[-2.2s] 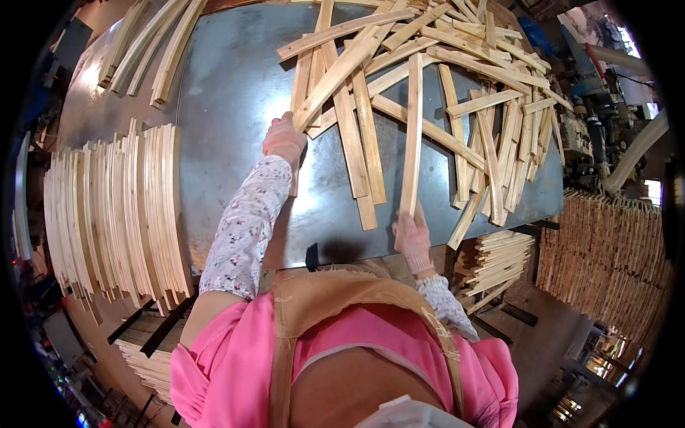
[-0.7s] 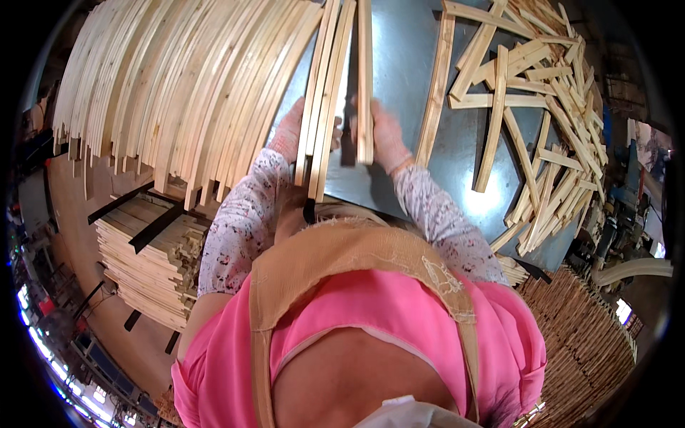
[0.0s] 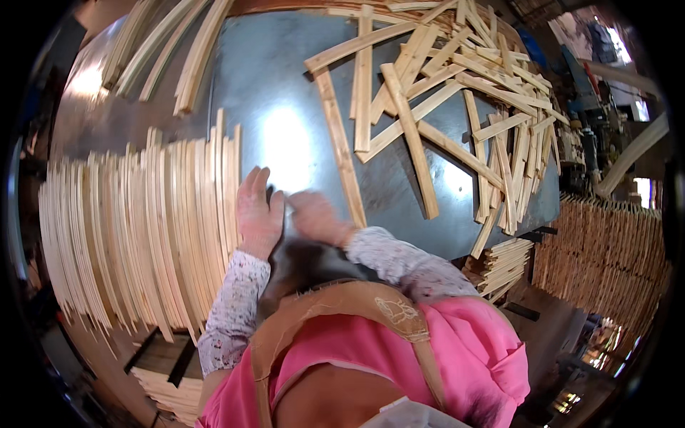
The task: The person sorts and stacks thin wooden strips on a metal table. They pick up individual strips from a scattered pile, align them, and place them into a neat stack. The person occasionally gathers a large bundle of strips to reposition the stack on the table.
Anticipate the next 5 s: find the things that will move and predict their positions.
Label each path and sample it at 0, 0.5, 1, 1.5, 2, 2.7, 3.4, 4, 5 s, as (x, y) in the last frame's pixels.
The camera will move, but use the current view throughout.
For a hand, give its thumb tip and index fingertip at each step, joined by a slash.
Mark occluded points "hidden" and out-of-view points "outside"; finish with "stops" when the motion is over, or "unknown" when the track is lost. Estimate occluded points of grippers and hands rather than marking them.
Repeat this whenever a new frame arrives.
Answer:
tan wooden strip: (411, 137) (397, 128) (306, 116) (146, 228) (144, 263) (144, 263) hidden hidden hidden
reddish wooden strip: (339, 144) (339, 144) (339, 144) (337, 144) (354, 66) (322, 178) (257, 203) hidden hidden
flat wooden strip: (359, 43) (359, 41) (245, 207) (244, 211) (244, 211) hidden hidden hidden hidden
flat wooden strip: (364, 77) (364, 77) (364, 77) (364, 77) (360, 55) (301, 173) (248, 210) hidden hidden
flat wooden strip: (460, 153) (460, 153) (460, 153) (460, 153) (460, 153) (460, 153) (460, 153) (438, 165) (463, 197)
pale wooden strip: (410, 120) (410, 120) (410, 120) (410, 120) (410, 120) (410, 120) (410, 120) (410, 120) (274, 210)
left hand: (276, 194)/(263, 172) (331, 75)/(325, 65) (260, 283)/(240, 279) (163, 287)/(145, 278) (221, 238)/(190, 225) (315, 215)/(308, 213) (274, 281)/(250, 267) (329, 210)/(313, 184) (274, 285)/(249, 277)
right hand: (301, 213)/(298, 205) (409, 196)/(419, 184) (360, 187)/(359, 178) (322, 168)/(335, 137) (353, 112)/(372, 95) (328, 208)/(323, 204) (274, 266)/(271, 243) (451, 172)/(454, 154) (470, 228)/(457, 221)

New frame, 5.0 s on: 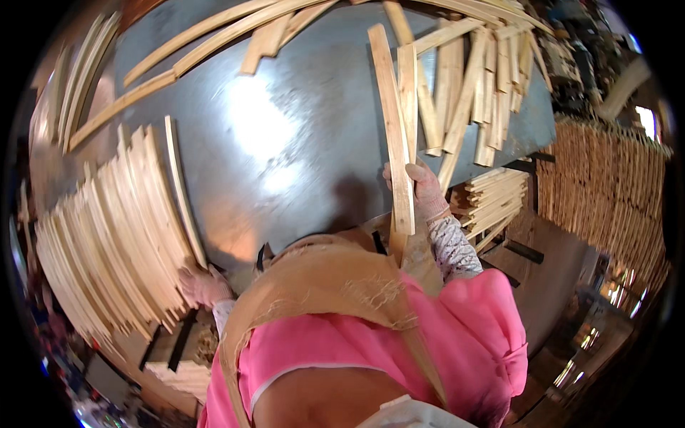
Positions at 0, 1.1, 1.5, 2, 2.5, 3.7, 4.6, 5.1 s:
flat wooden strip: (392, 128) (194, 180) (187, 193) hidden hidden hidden hidden hidden
long wooden strip: (118, 107) (118, 107) (118, 107) (120, 126) (118, 113) (215, 130) (101, 261) (96, 261)
long wooden strip: (241, 27) (241, 27) (228, 17) (209, 30) (216, 26) (242, 150) (184, 173) (184, 173)
long wooden strip: (193, 34) (193, 34) (193, 34) (193, 34) (193, 34) (242, 101) hidden hidden
tan wooden strip: hidden hidden hidden hidden hidden (87, 142) (87, 142) outside
left hand: (213, 260)/(188, 258) (217, 247)/(193, 238) (198, 244)/(176, 238) (116, 115)/(102, 126) (93, 124)/(94, 115) (224, 161)/(223, 157) (119, 297)/(109, 296) (225, 189)/(218, 192)
right hand: (406, 168)/(391, 160) (217, 183)/(217, 172) (224, 27)/(213, 22) (226, 20)/(212, 5) (252, 17)/(249, 2) (243, 141)/(243, 137) (224, 161)/(228, 133) (284, 69)/(300, 35)

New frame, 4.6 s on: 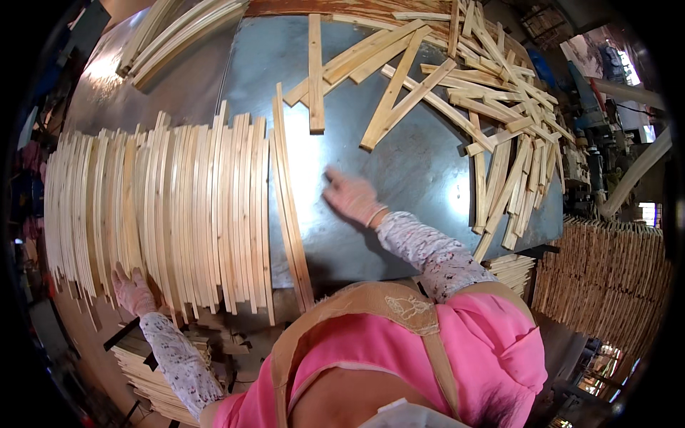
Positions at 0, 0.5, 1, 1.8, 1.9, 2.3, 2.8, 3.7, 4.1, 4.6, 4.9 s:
knotty wooden strip: (316, 73) (316, 73) (315, 51) (306, 158) (309, 173) (283, 207) hidden hidden hidden hidden hidden
tan wooden strip: (393, 88) (440, 61) (439, 35) (442, 136) (453, 150) (364, 218) (383, 123) (373, 80) (404, 124) (287, 238) (158, 262)
small bunch of wooden strips: (353, 62) (353, 62) (353, 62) (365, 180) (367, 183) (367, 183) (367, 183) (367, 183) (367, 183) (376, 166) (364, 169)
left hand: (131, 267)/(118, 259) (313, 214)/(301, 214) (340, 99)/(319, 74) (324, 233)/(302, 215) (300, 243)/(279, 224) (334, 215)/(320, 205) (346, 179)/(337, 173) (356, 169)/(345, 159) (344, 162)/(330, 154) (306, 211)/(277, 192) (196, 245)/(173, 231)
right hand: (328, 189)/(334, 166) (392, 134)/(412, 112) (398, 113)/(411, 103) (400, 204)/(407, 185) (392, 207)/(400, 183) (355, 204)/(357, 189) (364, 175)/(362, 167) (453, 82)/(458, 81) (365, 160)/(365, 152) (365, 177)/(377, 153) (292, 234)/(302, 204)

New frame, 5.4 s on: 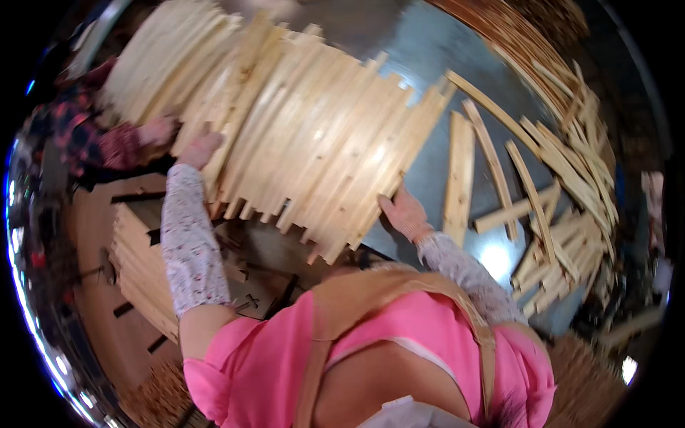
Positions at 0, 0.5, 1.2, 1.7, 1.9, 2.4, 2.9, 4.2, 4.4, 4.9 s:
small bunch of wooden strips: (459, 177) (459, 177) (446, 191) (459, 181) (461, 165) (482, 190) (419, 180) (388, 149) hidden hidden
bundle of wooden strips: hidden (228, 94) (239, 84) (149, 212) (135, 274) (154, 280) (151, 289) hidden hidden hidden
long wooden strip: hidden hidden hidden hidden hidden hidden hidden hidden (542, 179) (475, 191)
left hand: (211, 142)/(205, 129) (236, 149)/(223, 113) (238, 149)/(234, 106) (170, 231)/(136, 220) (153, 276)/(130, 283) (162, 276)/(151, 281) (155, 270)/(142, 269) (368, 223)/(364, 192) (395, 204)/(389, 177) (473, 203)/(462, 199)
right hand: (378, 197)/(399, 176) (379, 197)/(404, 177) (449, 202)/(460, 188) (461, 196)/(470, 189) (462, 179)/(476, 180) (471, 190)/(469, 192) (438, 184)/(434, 183) (509, 176)/(508, 164) (536, 178)/(534, 170) (524, 216)/(533, 205)

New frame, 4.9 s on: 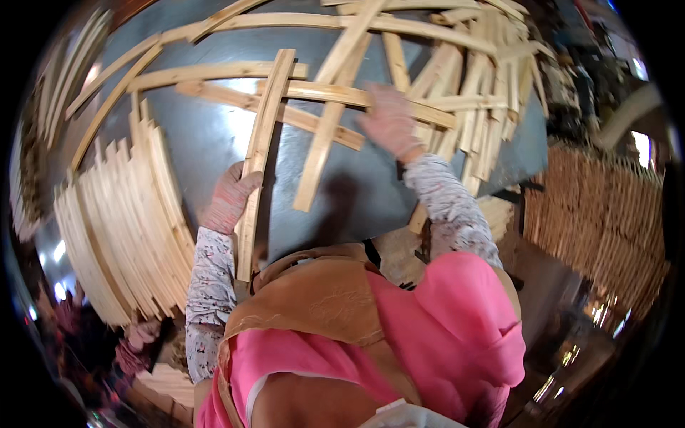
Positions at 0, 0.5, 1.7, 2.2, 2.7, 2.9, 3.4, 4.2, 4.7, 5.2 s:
row of aligned wooden strips: (123, 225) (123, 225) (174, 214) (185, 206) (142, 200) (92, 154) (145, 173) (161, 196) (138, 232) (127, 229)
flat wooden strip: (359, 98) (194, 179) hidden hidden hidden hidden hidden hidden hidden hidden
long wooden strip: (262, 150) (175, 188) hidden hidden hidden hidden hidden hidden hidden hidden
wide wooden strip: hidden hidden (92, 275) (85, 282) (85, 282) (85, 282) (85, 282) (85, 282) (77, 281) (100, 249)
left hand: (261, 173)/(259, 169) (227, 201)/(205, 189) (119, 282)/(112, 282) (127, 219)/(117, 206) (66, 237)/(56, 205) unknown
right hand: (360, 117)/(363, 92) (308, 120)/(285, 111) (192, 206)/(201, 180) (189, 167)/(204, 143) (109, 163)/(117, 117) unknown

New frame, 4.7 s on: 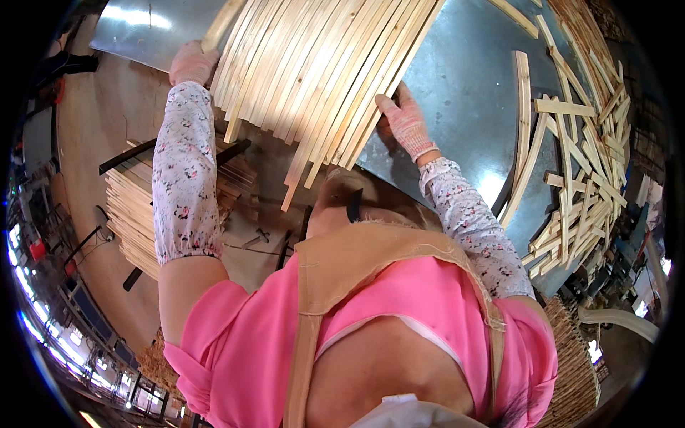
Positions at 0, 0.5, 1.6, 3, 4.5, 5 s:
row of aligned wooden strips: (316, 70) (309, 55) stops
wide wooden strip: (222, 24) (443, 77) outside hidden hidden hidden
left hand: (211, 52)/(198, 49) (309, 66)/(295, 25) (406, 78)/(395, 49) outside outside outside
right hand: (379, 97)/(386, 84) (447, 99)/(430, 82) outside (447, 44)/(444, 21) (484, 118)/(499, 107) (486, 119)/(501, 105)

